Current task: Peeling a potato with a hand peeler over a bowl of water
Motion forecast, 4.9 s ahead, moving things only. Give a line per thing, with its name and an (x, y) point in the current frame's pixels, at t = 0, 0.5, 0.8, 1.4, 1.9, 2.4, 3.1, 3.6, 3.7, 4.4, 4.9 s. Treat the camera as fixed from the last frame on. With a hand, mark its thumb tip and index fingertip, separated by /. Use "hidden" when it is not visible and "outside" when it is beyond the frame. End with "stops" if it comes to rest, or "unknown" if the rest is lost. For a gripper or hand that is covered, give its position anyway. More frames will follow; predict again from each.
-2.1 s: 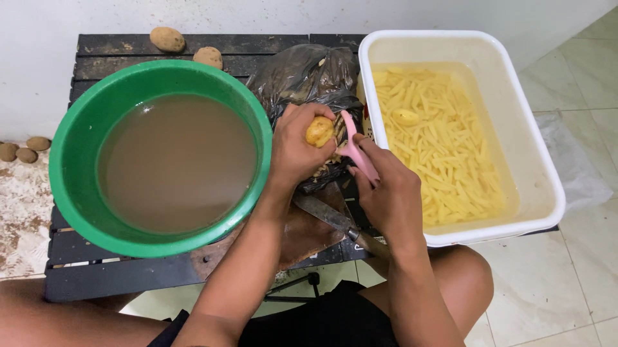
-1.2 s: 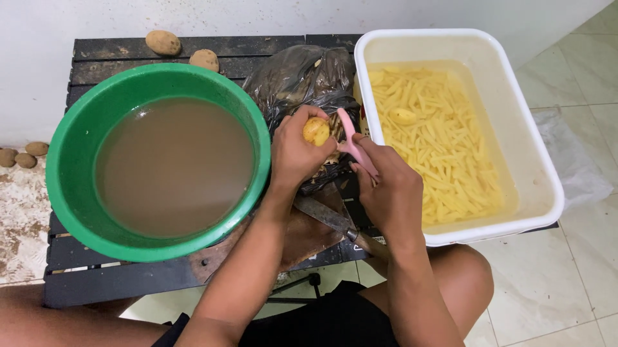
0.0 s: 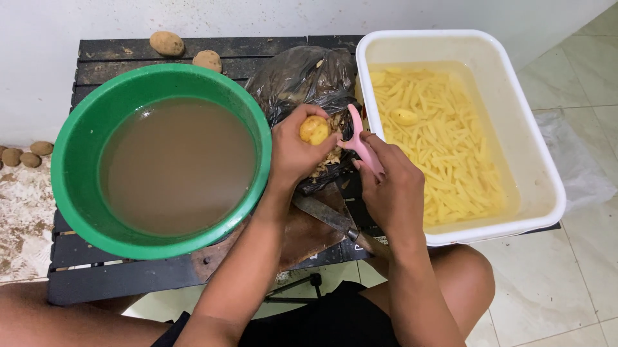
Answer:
peeled yellow potato: (314, 130) (312, 129) (309, 127) (316, 129) (319, 136) (315, 134) (303, 118) (317, 126) (316, 125) (313, 123) (309, 124)
pink hand peeler: (358, 146) (357, 146) (360, 144) (359, 136) (338, 141) (329, 144) (325, 153) (334, 146) (332, 147) (332, 151) (330, 154)
left hand: (336, 138)/(325, 119) (332, 135)/(322, 117) (335, 125)/(322, 113) (307, 122)/(317, 111) (304, 113)/(317, 113) (302, 106)/(314, 117) (283, 104)/(307, 103) (303, 107)/(322, 112) (298, 106)/(318, 112) (295, 111)/(315, 121) (288, 112)/(306, 122)
right hand: (357, 162)/(360, 135) (356, 164)/(360, 137) (357, 161)/(365, 137) (367, 152)/(371, 130) (330, 149)/(337, 135) (330, 154)/(331, 143) (323, 163)/(323, 155) (336, 158)/(337, 146) (333, 157)/(334, 146) (330, 160)/(334, 150) (326, 163)/(330, 153)

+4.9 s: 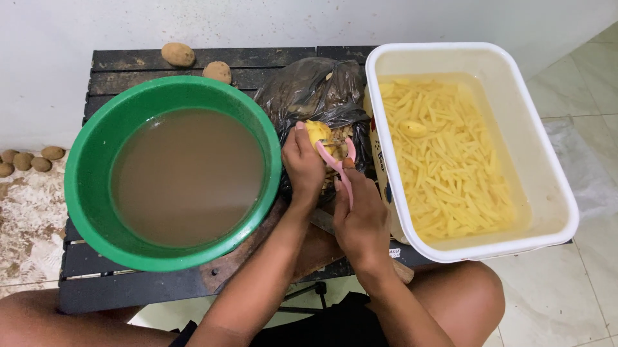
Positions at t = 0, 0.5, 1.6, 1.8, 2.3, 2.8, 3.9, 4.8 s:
pink hand peeler: (340, 169) (336, 169) (347, 180) (363, 171) (349, 161) (340, 166) (361, 157) (352, 162)
left hand: (298, 125)/(316, 135) (307, 129)/(323, 134) (309, 114)/(315, 116) (321, 121)/(311, 114) (312, 128)/(333, 117) (307, 125)/(324, 114) (307, 129)/(316, 105) (313, 124)/(312, 106)
right hand: (337, 178)/(340, 168) (336, 183)/(338, 175) (343, 191)/(348, 172) (359, 187)/(368, 167) (347, 177)/(350, 153) (341, 181)/(341, 155) (360, 172)/(364, 146) (350, 177)/(354, 151)

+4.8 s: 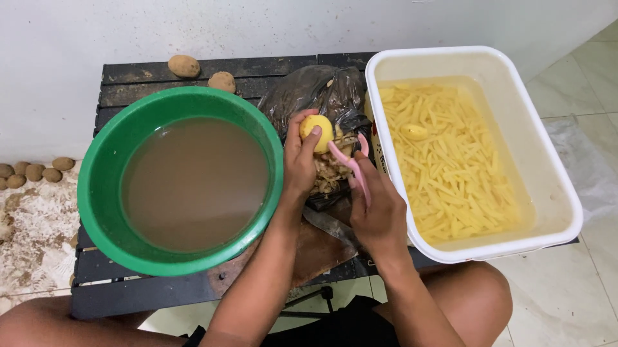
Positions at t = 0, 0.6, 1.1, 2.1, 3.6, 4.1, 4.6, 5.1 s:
peeled yellow potato: (317, 133) (321, 152) (328, 159) (325, 147) (321, 146) (326, 150) (315, 143) (312, 142)
pink hand peeler: (353, 165) (355, 162) (348, 168) (343, 166) (336, 171) (339, 169) (333, 174) (335, 181)
left hand: (315, 129)/(314, 112) (311, 139)/(329, 132) (318, 138)/(337, 142) (311, 125)/(336, 130) (304, 128)/(327, 136) (309, 131)/(332, 139) (299, 129)/(325, 136) (297, 128)/(320, 134)
right hand: (352, 180)/(355, 154) (356, 170)/(358, 148) (347, 176)/(348, 160) (345, 179)/(345, 165) (335, 181)/(337, 164) (338, 177)/(339, 163) (333, 184)/(333, 165) (337, 189)/(336, 175)

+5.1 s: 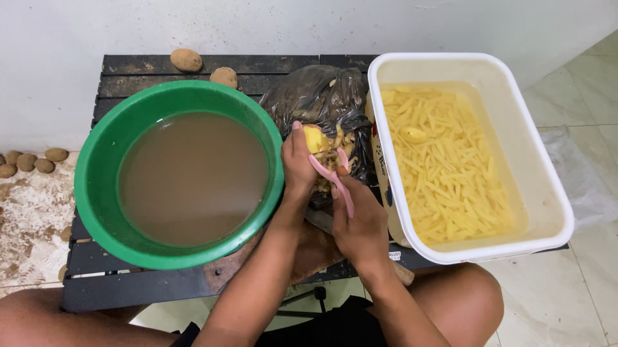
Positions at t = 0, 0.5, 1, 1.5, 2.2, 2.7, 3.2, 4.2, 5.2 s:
peeled yellow potato: (313, 140) (313, 134) (319, 138) (331, 148) (317, 138) (330, 142) (316, 140) stops
pink hand peeler: (335, 178) (352, 174) (359, 168) (345, 167) (335, 175) (346, 170) (334, 177) (353, 172) (338, 176)
left hand: (298, 125)/(321, 131) (340, 134)/(316, 119) (306, 124)/(318, 120) (320, 128)/(340, 133) (305, 127)/(325, 128) (318, 124)/(330, 137) (306, 127)/(318, 130) (307, 121)/(319, 118) (299, 125)/(320, 126)
right hand: (337, 187)/(337, 173) (350, 188)/(352, 164) (359, 184)/(362, 163) (346, 176)/(347, 161) (337, 189)/(335, 168) (347, 180)/(346, 167) (334, 185)/(335, 173) (350, 191)/(359, 159) (343, 188)/(337, 163)

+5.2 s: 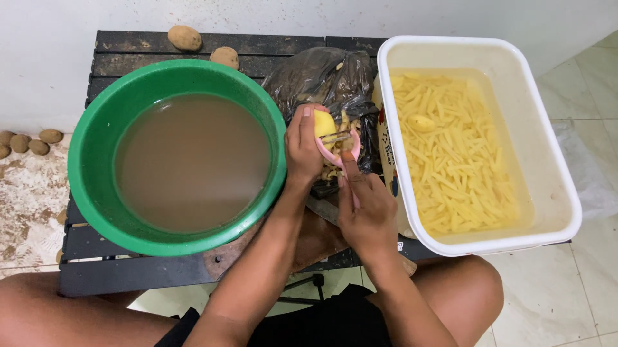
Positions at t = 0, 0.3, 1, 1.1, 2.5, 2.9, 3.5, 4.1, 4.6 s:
pink hand peeler: (345, 165) (360, 164) (368, 161) (366, 160) (364, 162) (368, 161) (366, 161) (373, 157) (377, 151)
left hand: (305, 111)/(326, 112) (305, 109)/(327, 108) (345, 134)/(325, 102) (347, 140)/(328, 106) (342, 141)/(330, 105) (345, 137)/(326, 104) (343, 135)/(328, 105) (338, 136)/(323, 104) (347, 139)/(329, 103)
right hand: (349, 178)/(344, 152) (366, 180)/(362, 157) (367, 177)/(368, 148) (367, 178)/(368, 147) (366, 181)/(363, 152) (368, 179)/(368, 150) (366, 179)/(364, 151) (370, 176)/(374, 146) (373, 165)/(380, 139)

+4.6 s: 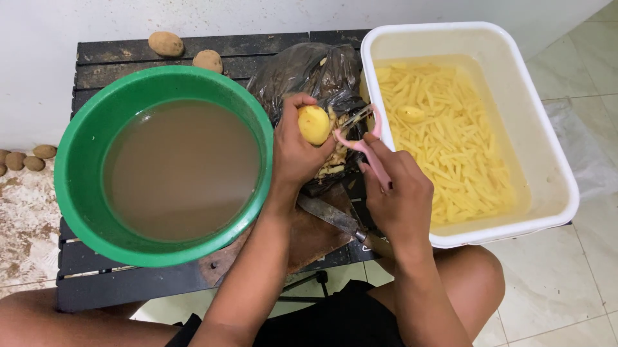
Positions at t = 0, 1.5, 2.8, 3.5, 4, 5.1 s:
peeled yellow potato: (314, 124) (316, 130) (324, 132) (321, 133) stops
pink hand peeler: (364, 147) (373, 139) (334, 152) (338, 152) (332, 154) (334, 157)
left hand: (334, 136)/(312, 101) (340, 145)/(316, 111) (305, 123)/(329, 124) (308, 111)/(336, 115) (304, 113)/(324, 116) (305, 116)/(318, 129)
right hand: (361, 161)/(366, 135) (375, 150)/(377, 124) (336, 167)/(335, 138) (343, 167)/(343, 137) (336, 170)/(335, 140) (335, 170)/(333, 143)

